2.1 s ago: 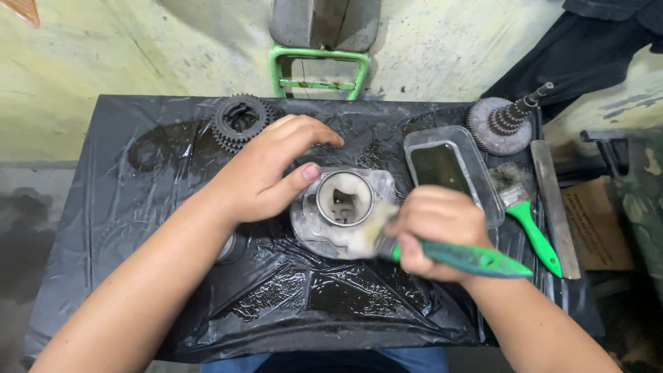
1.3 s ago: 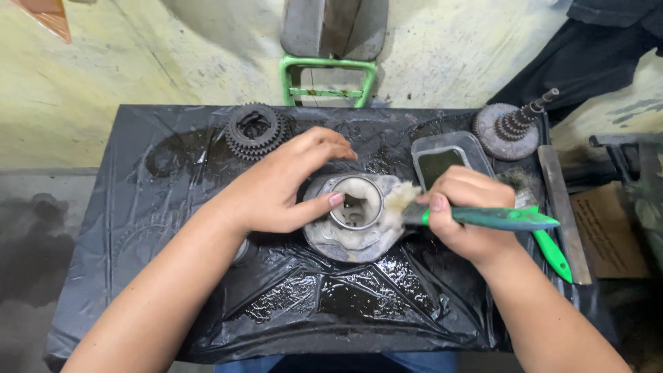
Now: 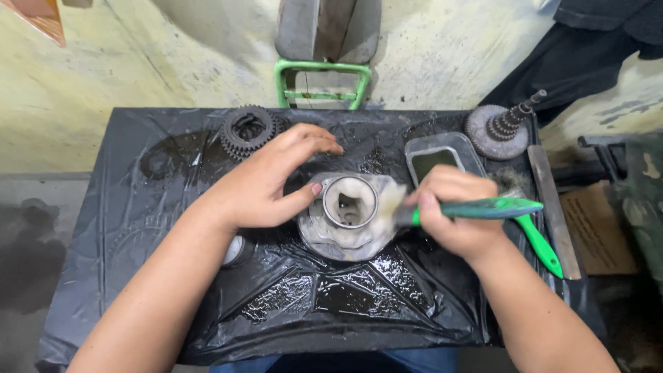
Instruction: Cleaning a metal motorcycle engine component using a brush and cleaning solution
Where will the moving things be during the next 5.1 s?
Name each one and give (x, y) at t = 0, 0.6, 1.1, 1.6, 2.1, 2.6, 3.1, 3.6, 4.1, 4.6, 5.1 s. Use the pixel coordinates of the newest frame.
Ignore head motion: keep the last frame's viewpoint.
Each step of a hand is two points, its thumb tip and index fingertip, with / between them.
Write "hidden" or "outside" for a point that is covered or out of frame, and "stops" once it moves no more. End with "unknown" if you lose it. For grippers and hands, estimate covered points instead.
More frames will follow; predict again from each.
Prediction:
green-handled paintbrush with pale bristles: (437, 212) (438, 206) (419, 252) (430, 231) (433, 223) (427, 236) (428, 244) (425, 247) (431, 234) (424, 229) (443, 199)
left hand: (320, 184)/(339, 152) (315, 186)/(340, 154) (312, 187)/(338, 154) (310, 189)/(337, 159) (306, 192)/(336, 163) (310, 189)/(337, 163) (308, 189)/(335, 163) (310, 188)/(335, 162) stops
right hand: (419, 194)/(408, 211) (421, 186)/(410, 201) (395, 248)/(387, 251) (412, 209)/(411, 221) (415, 203)/(414, 216) (409, 213)/(406, 219) (408, 227)/(406, 232) (407, 225)/(413, 234) (417, 211)/(412, 218) (398, 220)/(404, 220) (422, 179)/(422, 193)

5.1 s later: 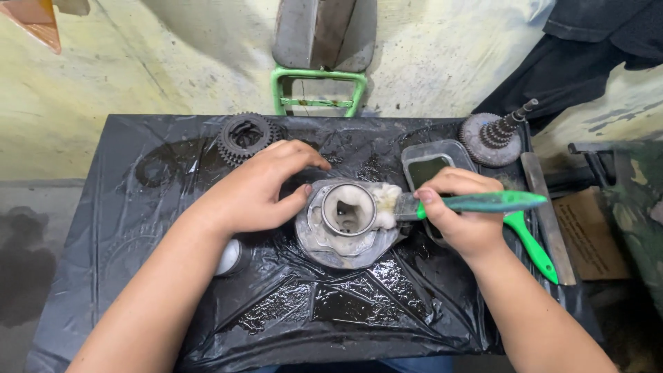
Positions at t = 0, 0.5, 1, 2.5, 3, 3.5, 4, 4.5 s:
green-handled paintbrush with pale bristles: (440, 206) (421, 221) (456, 222) (417, 227) (453, 225) (442, 197) (424, 207) (412, 220)
right hand: (420, 186)/(419, 199) (403, 223)/(402, 202) (440, 215)/(429, 212) (413, 224)/(404, 211) (457, 211)/(438, 214) (447, 196)/(443, 182) (433, 220)/(422, 205) (415, 236)/(409, 231)

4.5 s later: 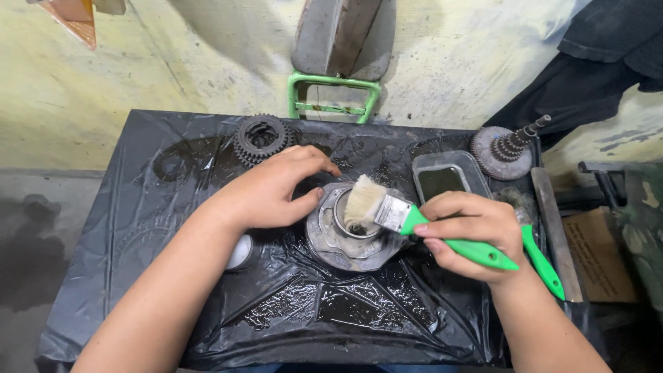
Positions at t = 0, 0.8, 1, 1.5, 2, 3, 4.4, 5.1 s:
green-handled paintbrush with pale bristles: (423, 225) (429, 231) (439, 230) (473, 207) (436, 199) (453, 211) (429, 209) (455, 193)
right hand: (426, 241)/(420, 236) (444, 237)/(430, 240) (456, 236)/(438, 235) (514, 202)/(475, 201) (509, 195)/(441, 189) (505, 202)/(457, 210) (462, 189)/(428, 197) (484, 168)/(459, 181)

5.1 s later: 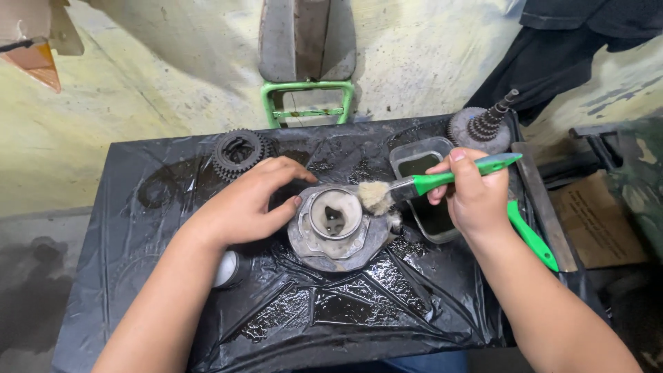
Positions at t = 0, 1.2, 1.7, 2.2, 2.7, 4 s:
green-handled paintbrush with pale bristles: (430, 181) (421, 206) (416, 217) (423, 200) (419, 197) (418, 210)
right hand: (453, 152)/(432, 169) (419, 188)/(424, 211) (418, 185)/(414, 209) (428, 174)/(424, 198) (423, 184)/(418, 202) (419, 193)/(418, 214)

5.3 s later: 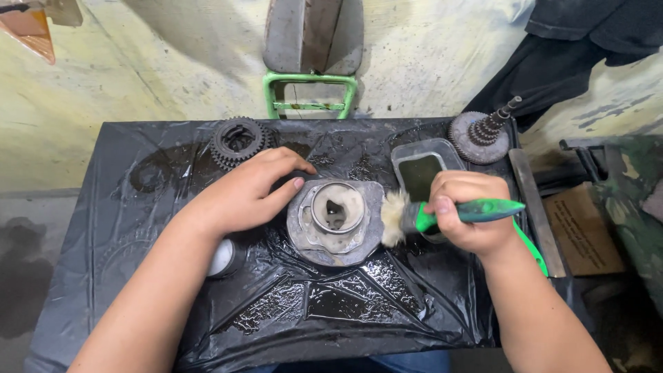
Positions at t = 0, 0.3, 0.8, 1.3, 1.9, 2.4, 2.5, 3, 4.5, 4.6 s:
green-handled paintbrush with pale bristles: (435, 216) (438, 227) (439, 218) (430, 223) (434, 186) (437, 196) (439, 202) (431, 230) (423, 221) (422, 220)
right hand: (436, 194)/(437, 220) (428, 209)/(431, 232) (435, 196)/(432, 220) (424, 205)/(426, 228) (442, 158)/(431, 182) (446, 169)/(435, 196) (446, 177)/(436, 202) (426, 206)/(427, 231) (426, 197)/(424, 221) (427, 197)/(424, 220)

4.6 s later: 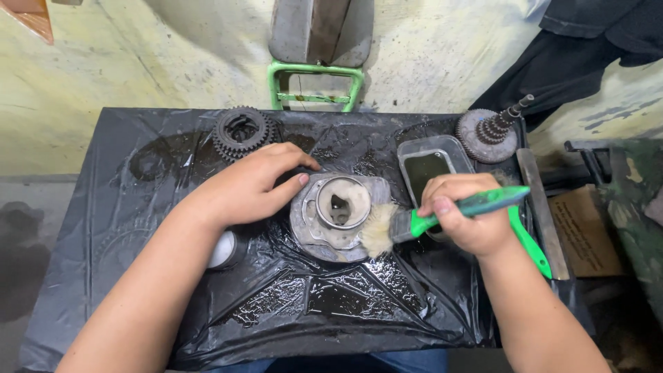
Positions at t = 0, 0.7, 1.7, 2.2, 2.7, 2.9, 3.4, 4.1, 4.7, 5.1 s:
green-handled paintbrush with pale bristles: (429, 218) (470, 164) (469, 165) (472, 161) (433, 213) (430, 201) (429, 204) (428, 218) (426, 219) (421, 242)
left hand: (308, 179)/(317, 169) (307, 180)/(318, 171) (306, 182)/(316, 173) (302, 164)/(315, 167) stops
right hand: (435, 194)/(430, 217) (477, 135)/(479, 167) (475, 133)/(475, 165) (494, 127)/(470, 156) (440, 192)/(432, 210) (439, 184)/(430, 203) (435, 192)/(429, 209) (428, 203)/(425, 222) (430, 198)/(422, 221) (421, 231)/(413, 245)

